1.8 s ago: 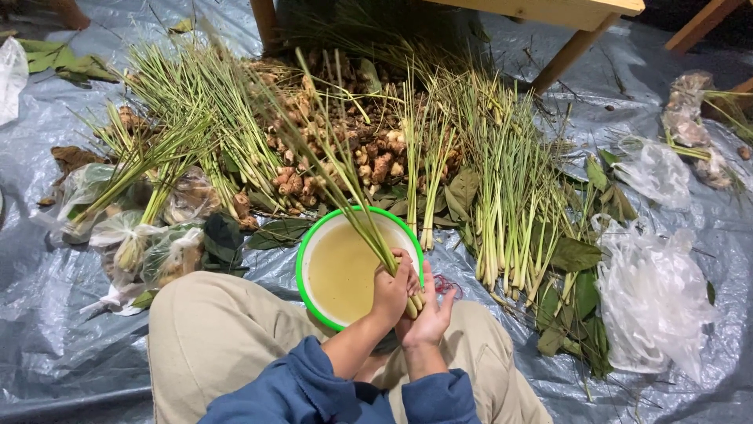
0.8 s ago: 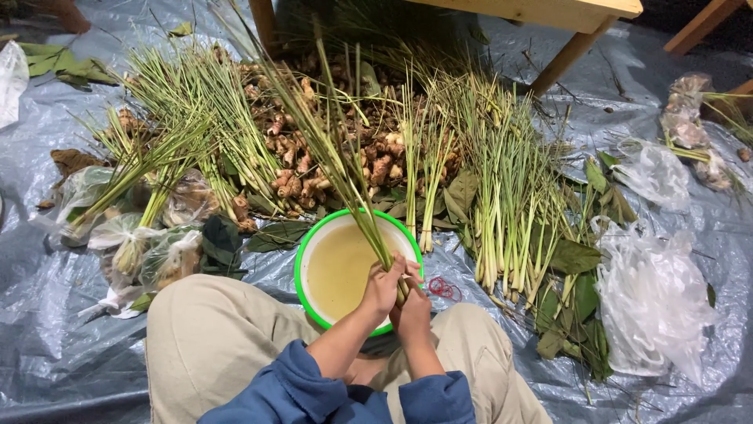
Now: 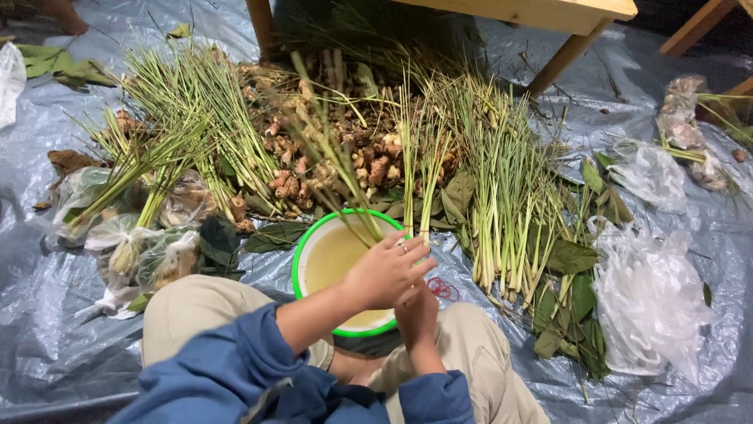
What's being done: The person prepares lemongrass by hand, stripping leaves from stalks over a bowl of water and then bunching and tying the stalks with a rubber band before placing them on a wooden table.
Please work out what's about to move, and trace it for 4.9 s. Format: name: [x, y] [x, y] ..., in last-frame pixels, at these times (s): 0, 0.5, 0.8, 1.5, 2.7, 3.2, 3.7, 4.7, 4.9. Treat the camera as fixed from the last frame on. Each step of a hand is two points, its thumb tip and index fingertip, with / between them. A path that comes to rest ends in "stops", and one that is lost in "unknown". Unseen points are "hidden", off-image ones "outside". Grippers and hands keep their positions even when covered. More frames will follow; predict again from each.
lemongrass bunch: [353, 194] [284, 230] [294, 258] [283, 255] [285, 257] [291, 262] [295, 269] [286, 270] [286, 270]
red rubber band: hidden hidden hidden hidden [440, 287] [420, 268] [402, 279] [415, 290] [411, 297]
left hand: [419, 288]/[433, 262] [383, 294]/[374, 284] [390, 291]/[369, 286] [377, 273]/[363, 272] [383, 287]/[369, 269] [390, 301]/[391, 259] [393, 310]/[392, 286] [375, 305]/[374, 282] [372, 301]/[371, 278]
right hand: [409, 286]/[407, 286] [389, 301]/[395, 292] [408, 284]/[396, 269] [441, 264]/[441, 258] [451, 275]/[452, 280] [417, 271]/[424, 267] [402, 279]/[406, 268] [424, 277]/[427, 285] [410, 303]/[434, 290]

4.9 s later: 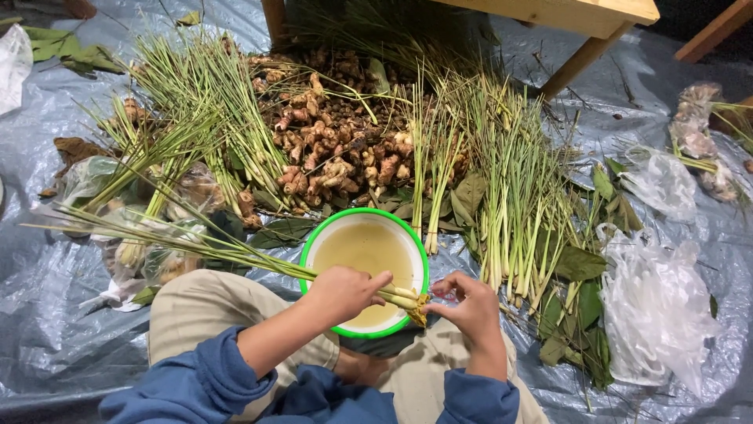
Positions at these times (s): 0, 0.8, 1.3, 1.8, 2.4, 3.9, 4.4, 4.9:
lemongrass bunch: [294, 270] [294, 269] [307, 270] [315, 275] [310, 269] [311, 269] [306, 255] [311, 265]
left hand: [381, 304]/[380, 281] [396, 275]/[391, 251] [408, 279]/[417, 253] [415, 287]/[419, 264] [417, 292]/[410, 272] [412, 296]/[411, 272] [408, 276]/[394, 260] [413, 287]/[431, 268]
right hand: [419, 308]/[444, 295] [433, 328]/[410, 287] [373, 315]/[385, 285] [377, 313]/[390, 259] [390, 334]/[411, 257] [395, 321]/[426, 252] [435, 286]/[432, 295] [455, 287]/[470, 254]

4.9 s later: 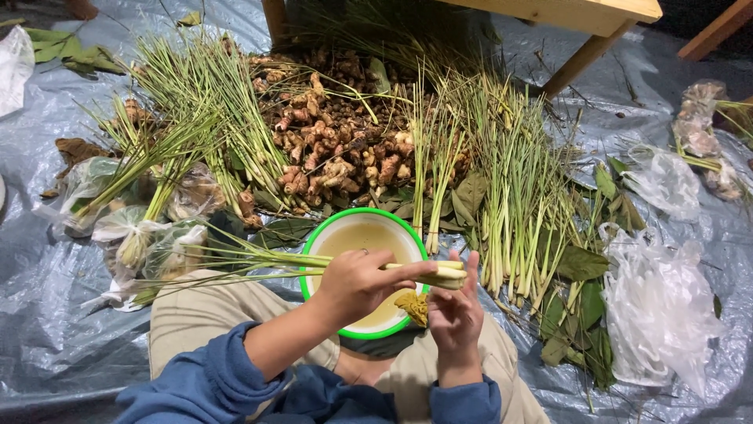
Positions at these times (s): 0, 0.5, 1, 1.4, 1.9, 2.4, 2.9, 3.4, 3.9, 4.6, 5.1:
lemongrass bunch: [312, 261] [303, 262] [298, 255] [299, 251] [297, 243] [301, 231] [356, 188] [418, 195] [394, 202] [378, 195] [386, 192]
left hand: [414, 284]/[432, 264] [409, 292]/[427, 272] [399, 315]/[393, 289] [398, 309]/[390, 289] [389, 292]/[382, 275] [384, 287]/[381, 278] [401, 282]/[395, 270] [416, 290]/[425, 279] [408, 283]/[420, 258] [390, 249]/[396, 240] [396, 254]/[399, 248]
right hand: [456, 284]/[471, 252] [444, 314]/[440, 256] [412, 302]/[403, 286] [411, 302]/[405, 291] [428, 279]/[421, 271] [388, 291]/[386, 281] [413, 282]/[409, 275] [415, 294]/[413, 270] [410, 301]/[419, 284] [395, 294]/[397, 273] [383, 291]/[397, 274]

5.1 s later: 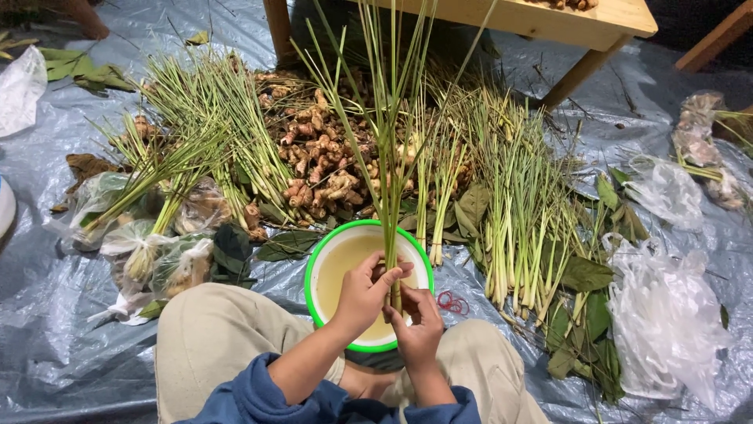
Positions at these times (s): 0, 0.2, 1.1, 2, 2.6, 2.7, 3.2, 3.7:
lemongrass bunch: [389, 206] [408, 211] [482, 173] [439, 182] [438, 176] [439, 175] [460, 157] [488, 155]
thin tied lemongrass bundle: [422, 179] [422, 179] [422, 179] [423, 160] hidden hidden hidden hidden
left hand: [401, 268]/[403, 262] [412, 276]/[414, 271] [417, 243]/[422, 225] [423, 214]/[411, 209] [440, 216]/[421, 207] [444, 215]/[424, 204] [459, 219]/[436, 200] [474, 235]/[470, 225]
right hand: [388, 305]/[401, 288] [387, 304]/[403, 284] [448, 244]/[453, 252] [426, 253]/[434, 241] [421, 254]/[442, 230] [421, 251]/[445, 228] [422, 240]/[453, 224] [439, 250]/[465, 232]

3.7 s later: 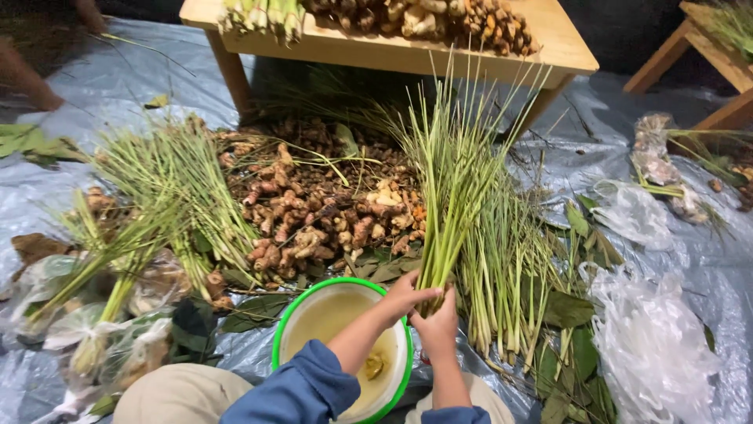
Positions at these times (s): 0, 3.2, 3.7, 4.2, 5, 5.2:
lemongrass bunch: [449, 206] hidden hidden [225, 172] outside outside
right hand: [411, 307]/[436, 285] [281, 7]/[299, 14] [266, 4]/[289, 17] [260, 75]/[267, 66] [238, 103]/[250, 88] [231, 70]/[243, 69]

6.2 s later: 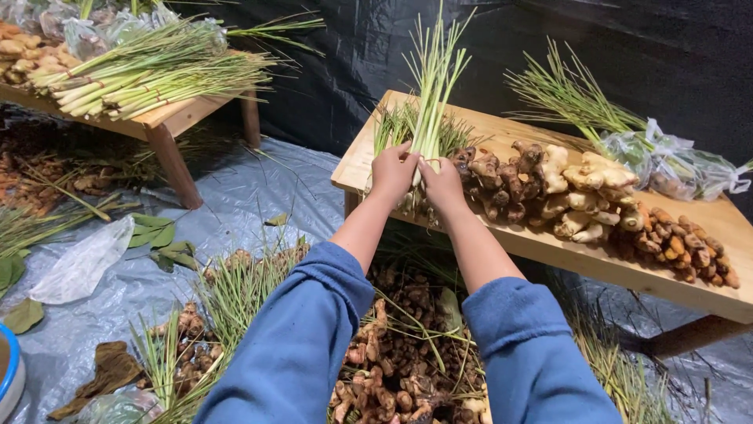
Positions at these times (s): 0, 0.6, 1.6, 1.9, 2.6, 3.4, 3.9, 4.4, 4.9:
lemongrass bunch: [429, 118] [428, 144] [432, 199] stops
left hand: [417, 155]/[411, 143] [415, 168]/[417, 166] [427, 235]/[422, 224] outside/[430, 397] outside outside outside outside outside
right hand: [418, 162]/[425, 167] [419, 173]/[420, 177] [472, 290]/[463, 278] outside outside outside outside outside outside

